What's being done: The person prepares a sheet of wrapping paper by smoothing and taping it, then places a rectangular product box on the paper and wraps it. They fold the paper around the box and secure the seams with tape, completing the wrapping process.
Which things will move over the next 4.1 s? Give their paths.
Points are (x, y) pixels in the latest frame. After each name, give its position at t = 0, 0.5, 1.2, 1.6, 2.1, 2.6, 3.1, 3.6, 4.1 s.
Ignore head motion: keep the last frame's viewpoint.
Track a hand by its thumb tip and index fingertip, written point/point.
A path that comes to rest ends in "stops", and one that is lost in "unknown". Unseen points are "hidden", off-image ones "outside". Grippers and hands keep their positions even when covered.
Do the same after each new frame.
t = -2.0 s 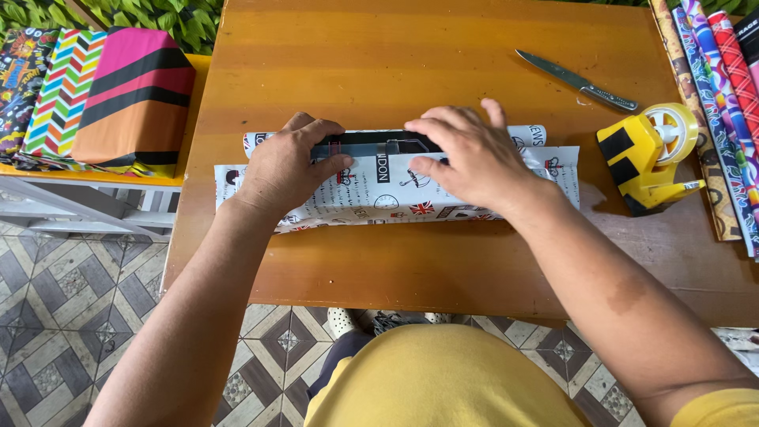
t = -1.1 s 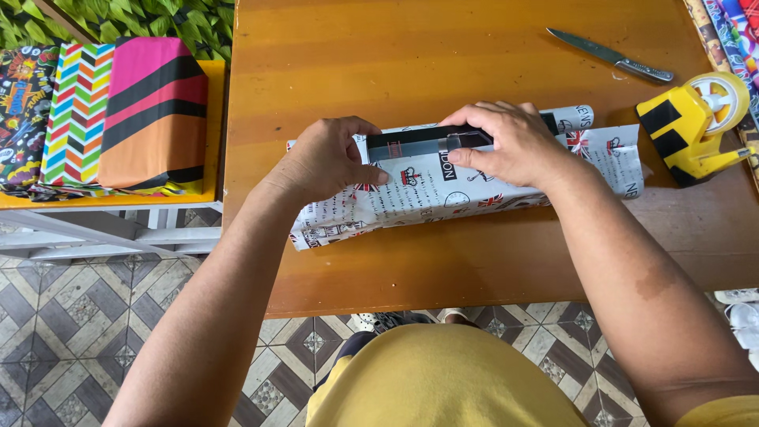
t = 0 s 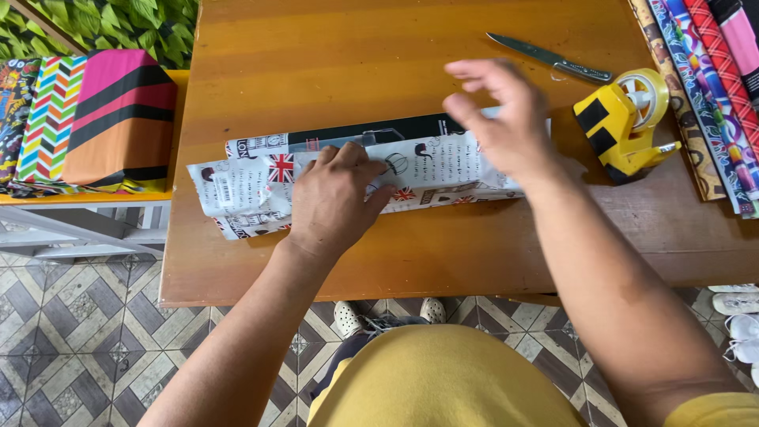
black rectangular product box: (377, 133) (372, 131) (368, 132) (368, 129) (367, 130) (367, 130) (421, 128) stops
white London-print wrapping paper: (385, 174) (388, 172) (380, 177) (378, 172) (377, 171) (376, 174) (369, 183) stops
yellow tape dispenser: (624, 125) (624, 125) (556, 109) (559, 110) (558, 99) stops
left hand: (391, 191)/(380, 173) (402, 195)/(375, 168) (392, 197)/(371, 171) (394, 195)/(372, 171) (392, 194)/(370, 171) (397, 191)/(371, 171) (360, 169)/(362, 163) (319, 130)/(329, 134) (332, 131)/(341, 143)
right hand: (454, 105)/(457, 78) (645, 131)/(647, 141) (576, 112)/(568, 126) (601, 113)/(598, 119) (584, 138)/(582, 140) (576, 150)/(576, 152) (486, 127)/(463, 126) (360, 124)/(338, 120) (354, 130)/(332, 126)

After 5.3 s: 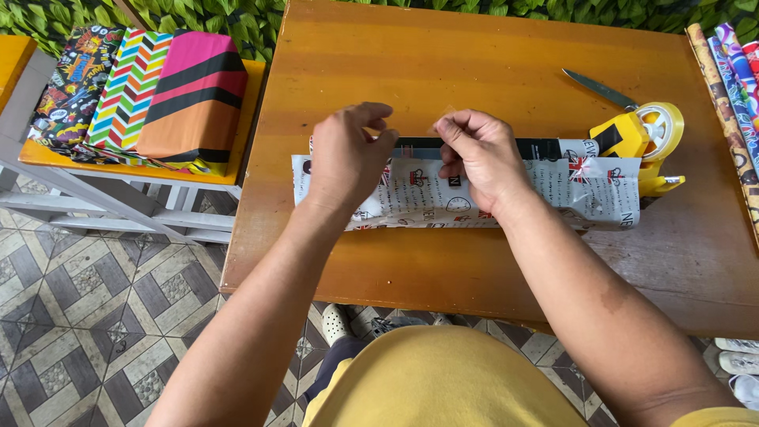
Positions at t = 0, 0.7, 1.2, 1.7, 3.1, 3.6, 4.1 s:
white London-print wrapping paper: (457, 193) (451, 196) (439, 197) (434, 195) (444, 186) (455, 188) (460, 186)
strip of clear tape: (436, 126) (411, 155) (405, 155) (405, 155) hidden hidden hidden
left hand: (398, 134)/(390, 114) (388, 170)/(372, 177) (390, 170)/(374, 177) (390, 169)/(376, 178) (387, 168)/(374, 169) (391, 198)/(391, 167) (386, 197)/(391, 167)
right hand: (443, 125)/(439, 128) (414, 166)/(415, 162) (407, 168)/(410, 167) (409, 169)/(413, 167) (407, 180)/(411, 160) (414, 185)/(408, 150) (417, 182)/(409, 158)

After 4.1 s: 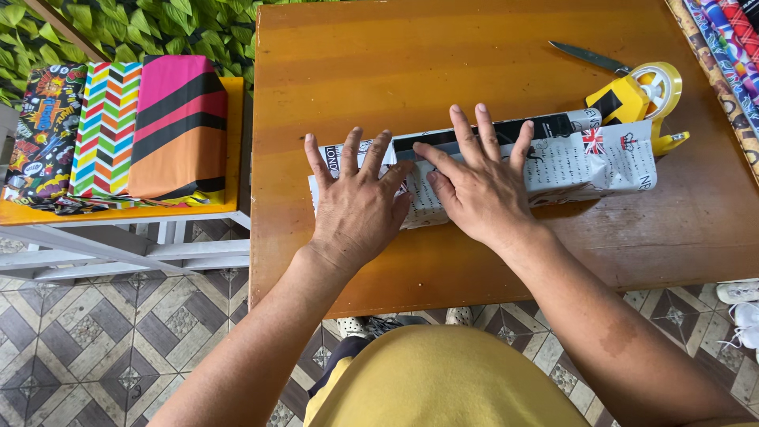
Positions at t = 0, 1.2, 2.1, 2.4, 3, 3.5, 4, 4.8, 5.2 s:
black rectangular product box: (480, 138) (487, 145) (480, 150) (474, 149) (458, 151) (453, 153) hidden hidden hidden
white London-print wrapping paper: (480, 176) (475, 181) (476, 182) (472, 181) (471, 184) (468, 191) (462, 172) (468, 161) (469, 163)
yellow tape dispenser: (637, 103) (637, 103) (637, 103) (660, 103) (719, 110) stops
left hand: (406, 198)/(406, 167) (440, 159)/(425, 151) (440, 155)/(428, 161) (431, 158)/(420, 164) (440, 148)/(423, 131) (434, 134)/(410, 124) (451, 134)/(414, 111) (441, 131)/(405, 121) (442, 132)/(409, 124)
right hand: (432, 177)/(420, 155) (494, 121)/(481, 134) (558, 118)/(546, 110) (617, 120)/(594, 125) (502, 226)/(476, 137) (512, 211)/(472, 146) (486, 164)/(461, 159) (562, 144)/(573, 140) (648, 122)/(616, 119)

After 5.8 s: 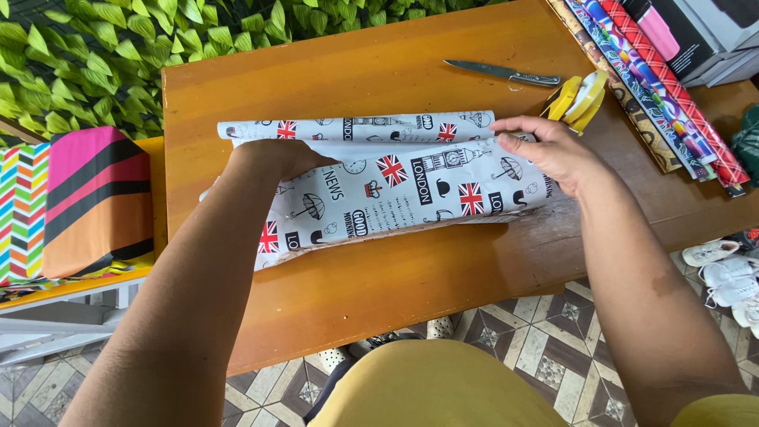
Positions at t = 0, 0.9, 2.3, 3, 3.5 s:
white London-print wrapping paper: (379, 187) (381, 192) (380, 206) (375, 186) (380, 182)
left hand: (351, 169)/(323, 151) (347, 176)/(323, 163) (357, 144)/(332, 130) (373, 124)/(350, 117) (374, 131)/(365, 127)
right hand: (500, 142)/(492, 130) (369, 224)/(364, 159) (392, 255)/(341, 185) (368, 178)/(365, 174) (373, 174)/(374, 133)

